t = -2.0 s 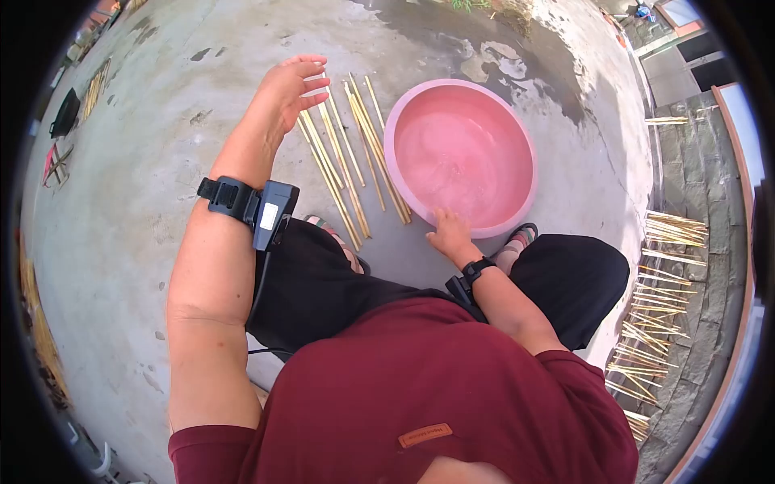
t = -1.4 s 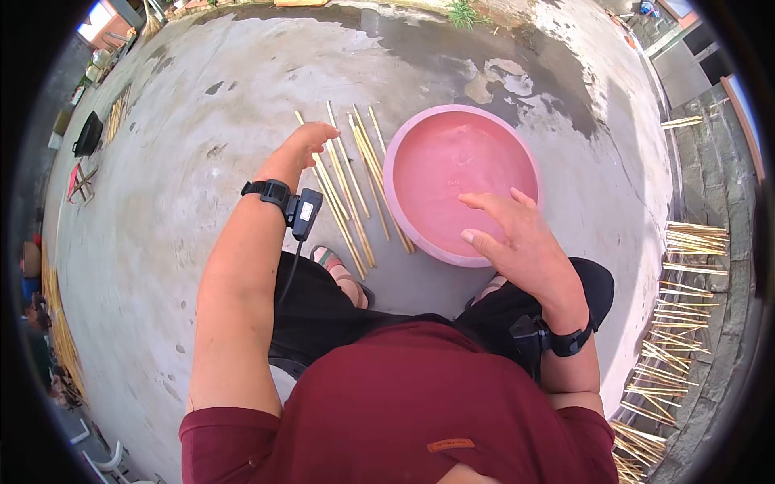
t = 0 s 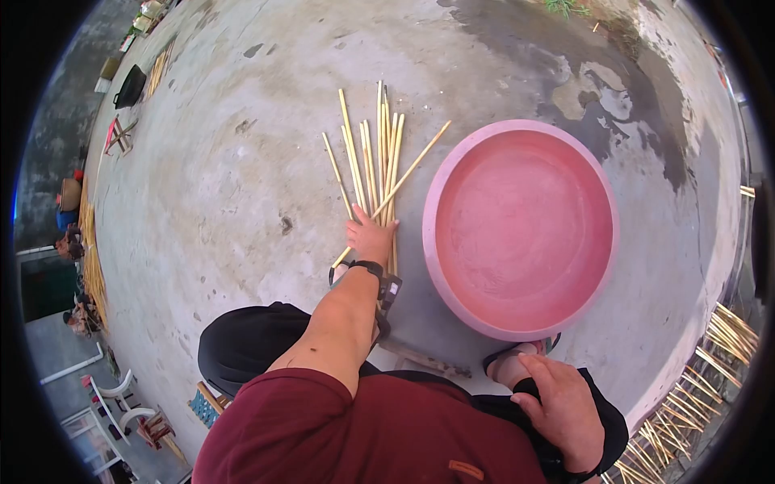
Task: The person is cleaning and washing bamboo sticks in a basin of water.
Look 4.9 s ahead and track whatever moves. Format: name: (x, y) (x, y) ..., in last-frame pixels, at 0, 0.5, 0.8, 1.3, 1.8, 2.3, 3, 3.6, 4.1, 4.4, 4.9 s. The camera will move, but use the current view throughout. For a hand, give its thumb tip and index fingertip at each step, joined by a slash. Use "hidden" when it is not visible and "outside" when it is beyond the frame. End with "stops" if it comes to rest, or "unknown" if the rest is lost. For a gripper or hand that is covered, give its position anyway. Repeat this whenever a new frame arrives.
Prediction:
bundle of bamboo sticks: (373, 188) (383, 153) (390, 164) (389, 179) (379, 165) stops
pair of bamboo sticks: hidden hidden hidden (373, 171) (441, 97) (683, 369) (534, 201) (556, 199) (585, 243) (582, 255) (592, 250)
left hand: (392, 226)/(353, 207) (376, 191)/(365, 159) (368, 190)/(371, 160) (360, 192)/(354, 191) (412, 169)/(395, 169) (682, 382)/(650, 385) (527, 225)/(525, 225) (548, 202)/(548, 218) (518, 190)/(518, 193) (541, 198)/(545, 205) (562, 229)/(552, 221)

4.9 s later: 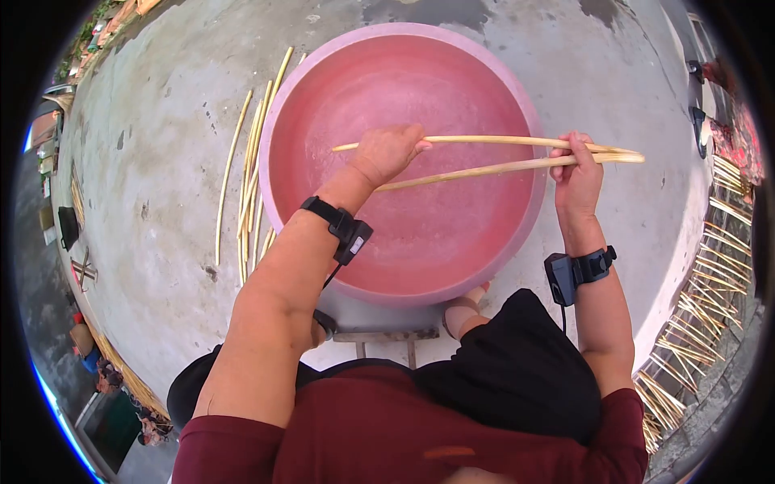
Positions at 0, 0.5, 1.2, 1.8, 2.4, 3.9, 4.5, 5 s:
pair of bamboo sticks: (484, 155) (494, 158) (515, 155) (478, 156) (506, 150) (532, 169) (493, 180) (533, 167)
left hand: (429, 145)/(413, 141) (434, 115)/(446, 118) (332, 140)/(332, 142) (512, 197)/(498, 178) (349, 141)/(357, 144) (312, 149)/(319, 146) (477, 172)/(462, 161) (336, 146)/(338, 146)
right hand: (575, 134)/(565, 141) (565, 146)/(553, 151) (608, 168)/(591, 166) (549, 163)/(527, 161) (583, 170)/(575, 164) (590, 174)/(582, 170) (551, 174)/(534, 170) (607, 177)/(595, 177)

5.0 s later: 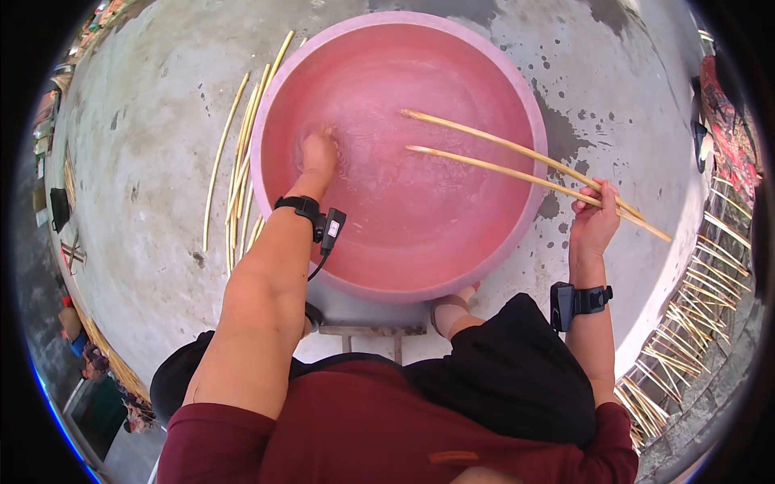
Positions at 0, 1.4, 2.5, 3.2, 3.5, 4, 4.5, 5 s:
pair of bamboo sticks: (533, 167) (489, 160) (508, 159) (384, 115) (377, 121) (377, 121) (465, 85) (468, 82)
left hand: (333, 133)/(334, 134) (489, 183)/(492, 173) (434, 139)/(426, 131) (392, 164)/(394, 156) (326, 155)/(346, 157) (349, 117)/(377, 122) (436, 138)/(448, 122) (479, 224)/(505, 126)
right hand: (609, 183)/(597, 182) (558, 173)/(539, 169) (603, 170)/(574, 169) (479, 126)/(469, 120) (451, 148)/(438, 149) (456, 141)/(450, 133) (471, 91)/(476, 46) unknown

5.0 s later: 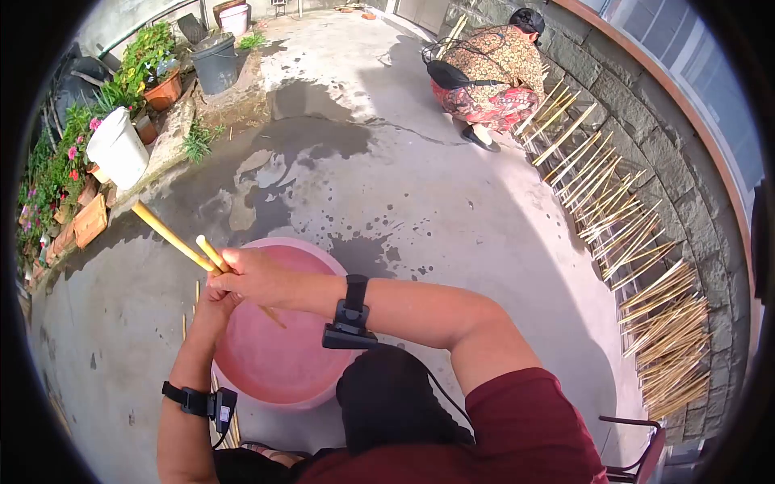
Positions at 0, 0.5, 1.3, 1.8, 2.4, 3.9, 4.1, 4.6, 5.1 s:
pair of bamboo sticks: (220, 269) (248, 300) (251, 287) (266, 308) (260, 320) (208, 315) (221, 326) (228, 343) (239, 322)
left hand: (241, 289)/(239, 271) (260, 331)/(266, 318) (271, 317)/(276, 303) (288, 319)/(290, 300) (271, 319)/(275, 314) (193, 300)/(195, 291) (199, 303)/(200, 300) (181, 288)/(188, 290) (109, 367)/(114, 344)
right hand: (220, 278)/(219, 275) (234, 239)/(230, 223) (210, 227)/(213, 248) (228, 218)/(224, 227) (207, 251)/(210, 265) (229, 323)/(250, 352) (229, 325)/(237, 348) (224, 362)/(219, 346) (225, 331)/(218, 319)

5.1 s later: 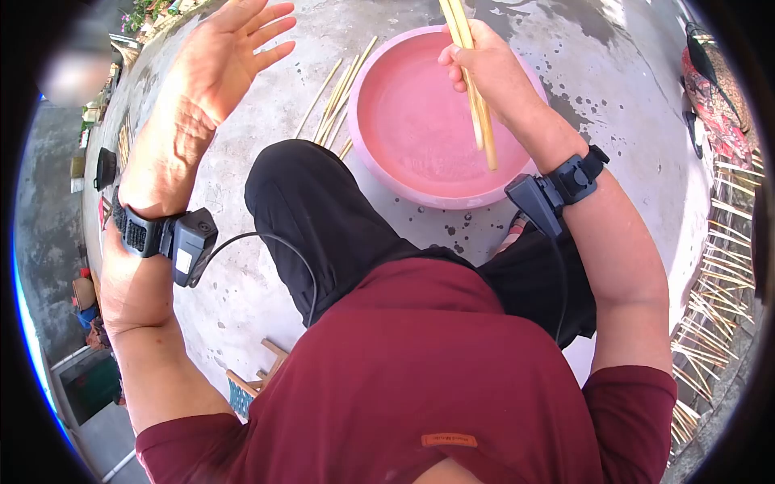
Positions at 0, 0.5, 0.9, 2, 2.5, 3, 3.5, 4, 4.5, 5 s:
pair of bamboo sticks: (466, 54) (488, 28) (495, 42) (509, 9) (487, 38) (475, 32) (481, 41) (497, 51) stops
left hand: outside (433, 59)/(429, 52) (483, 57)/(493, 71) (471, 115)/(478, 99) (483, 71)/(494, 76) (469, 73)/(475, 65) (476, 96)/(475, 83) (481, 115)/(485, 102) (465, 103)/(466, 90) (481, 95)/(486, 100)
right hand: (453, 46)/(445, 34) (480, 27)/(470, 20) (492, 31)/(492, 18) (489, 5)/outside outside outside outside outside outside outside

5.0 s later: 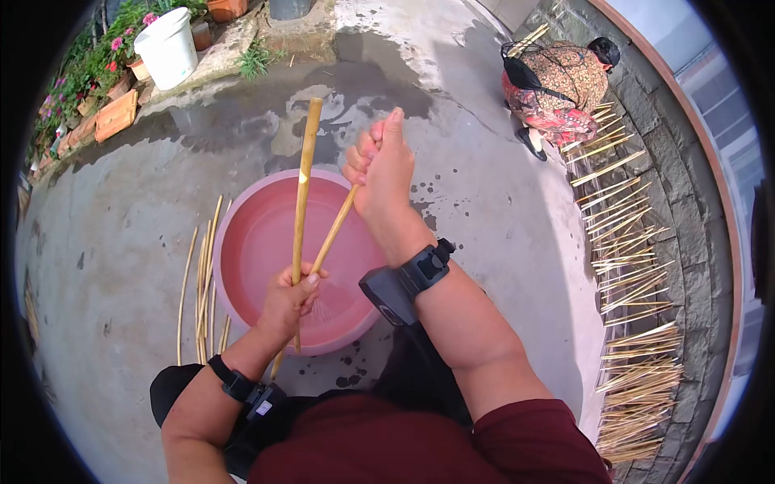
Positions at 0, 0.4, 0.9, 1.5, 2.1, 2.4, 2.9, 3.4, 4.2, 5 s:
pair of bamboo sticks: (315, 236) (297, 222) (318, 225) (323, 212) (328, 214) (322, 216) (320, 238) (325, 240) (315, 224) (311, 227)
left hand: (317, 274)/(324, 275) (298, 236)/(307, 261) (311, 247)/(321, 262) (299, 253)/(309, 281) (308, 267)/(311, 293) (315, 267)/(324, 276) (307, 276)/(328, 294) (316, 293)/(317, 284) (289, 272)/(305, 274) (290, 271)/(307, 268)
right hand: (406, 111)/(381, 137) (314, 163)/(299, 178) (330, 148)/(312, 180) (310, 196)/(304, 212) (322, 189)/(313, 199) (330, 167)/(315, 183) (328, 175)/(314, 181) (341, 157)/(325, 164) (309, 174)/(304, 180) (309, 175)/(296, 173)

